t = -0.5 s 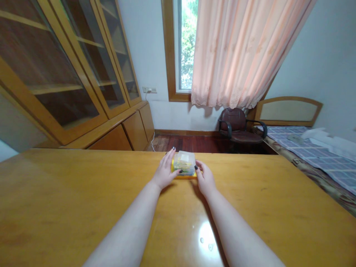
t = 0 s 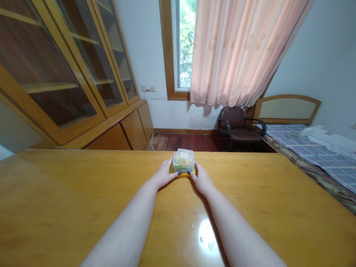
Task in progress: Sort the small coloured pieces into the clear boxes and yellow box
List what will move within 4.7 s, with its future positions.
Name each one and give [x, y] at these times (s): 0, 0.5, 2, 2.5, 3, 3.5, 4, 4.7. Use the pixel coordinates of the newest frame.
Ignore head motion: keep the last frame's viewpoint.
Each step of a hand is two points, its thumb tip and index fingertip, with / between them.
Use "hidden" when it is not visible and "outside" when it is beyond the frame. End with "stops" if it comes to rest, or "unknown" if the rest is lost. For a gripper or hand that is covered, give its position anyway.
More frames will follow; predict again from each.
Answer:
small clear box with white label: [183, 155] [183, 154] [185, 153] [188, 155] [187, 155] [188, 154] [188, 152] [201, 155]
clear box for pale yellow pieces: [184, 161] [183, 160] [185, 159] [188, 161] [188, 161] [188, 160] [189, 158] [202, 161]
clear box with green pieces: [184, 168] [183, 167] [185, 167] [187, 168] [188, 168] [187, 168] [187, 165] [200, 168]
flat yellow box: [184, 174] [183, 173] [185, 172] [186, 173] [187, 174] [186, 173] [187, 170] [198, 173]

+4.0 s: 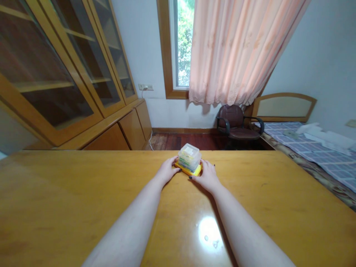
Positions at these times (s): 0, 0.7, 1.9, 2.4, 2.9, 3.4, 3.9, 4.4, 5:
small clear box with white label: [189, 151] [202, 154] [249, 162] stops
clear box for pale yellow pieces: [190, 157] [203, 160] [250, 168] stops
clear box with green pieces: [189, 165] [201, 167] [248, 177] stops
flat yellow box: [188, 170] [200, 172] [246, 181] stops
left hand: [180, 170]/[179, 156] [184, 174]/[179, 162] [170, 237]/[169, 211] [168, 229]/[165, 206] [178, 193]/[172, 178] [183, 189]/[172, 174] unknown
right hand: [191, 177]/[199, 160] [201, 178]/[215, 166] [239, 185]/[262, 183] [241, 196]/[267, 192] [197, 198]/[207, 181] [192, 191]/[202, 175] unknown

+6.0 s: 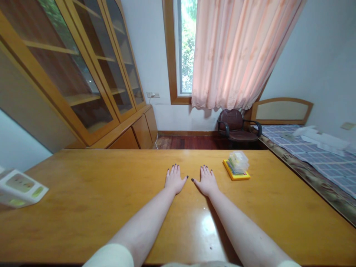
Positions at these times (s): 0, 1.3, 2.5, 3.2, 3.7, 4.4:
small clear box with white label: [238, 157] [236, 158] [195, 150] [194, 149] [190, 177] [187, 177]
clear box for pale yellow pieces: [239, 162] [236, 162] [194, 155] stops
clear box with green pieces: [238, 168] [235, 169] [193, 160] stops
flat yellow box: [237, 173] [232, 171] [193, 164] stops

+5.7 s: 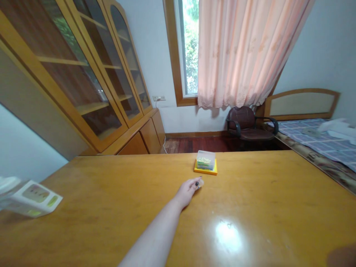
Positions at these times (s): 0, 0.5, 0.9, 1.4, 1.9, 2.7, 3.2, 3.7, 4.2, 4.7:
small clear box with white label: [199, 183] [197, 184] [199, 181] [192, 175] [195, 176] [195, 174] [196, 176] [194, 178] [193, 171] [194, 173]
bunch of small bright yellow pieces: hidden hidden hidden hidden hidden hidden hidden [194, 184] [191, 173] [192, 178]
left hand: [198, 184]/[201, 178] [198, 184]/[200, 178] [198, 182]/[200, 176] [192, 176]/[192, 169] [197, 182]/[194, 169] [195, 179]/[197, 170] [196, 179]/[200, 172] [185, 173]/[189, 173] [187, 176]/[188, 167] [186, 180]/[189, 169]

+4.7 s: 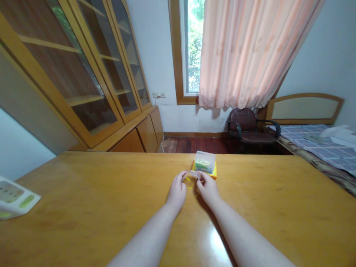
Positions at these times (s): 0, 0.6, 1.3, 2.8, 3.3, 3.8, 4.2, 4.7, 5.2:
small clear box with white label: [191, 177] [191, 178] [166, 169] [163, 174] stops
clear box for pale yellow pieces: [205, 160] [205, 160] [205, 160] [205, 160] [193, 171] [194, 178] stops
bunch of small bright yellow pieces: [189, 182] [191, 184] [193, 188] stops
bunch of small pale yellow pieces: hidden hidden hidden [204, 163] [191, 174] [191, 180] [191, 181] stops
left hand: [182, 184]/[186, 172] [190, 182]/[191, 169] [168, 175]/[166, 165] [182, 178]/[186, 173] [182, 178]/[181, 166] [192, 185]/[191, 170] [189, 183]/[193, 173] [191, 182]/[194, 174] [189, 180]/[191, 172]
right hand: [198, 180]/[195, 173] [195, 179]/[192, 173] [217, 170]/[219, 165] [207, 170]/[215, 159] [200, 179]/[203, 168] [196, 182]/[199, 167] [194, 182]/[196, 171] [194, 181]/[195, 174] [195, 182]/[196, 169]

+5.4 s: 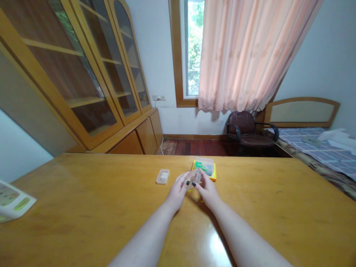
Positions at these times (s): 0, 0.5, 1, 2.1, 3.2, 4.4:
clear box for pale yellow pieces: [194, 179] [193, 178] [192, 180] [190, 180] [178, 170] [173, 171]
left hand: [188, 182]/[189, 172] [185, 182]/[187, 173] [181, 185]/[186, 172] [189, 187]/[185, 170] [179, 178]/[170, 165] [176, 183]/[170, 172]
right hand: [194, 183]/[197, 169] [198, 179]/[198, 168] [198, 183]/[195, 171] [196, 185]/[195, 172] [200, 179]/[201, 169] [202, 177]/[203, 167]

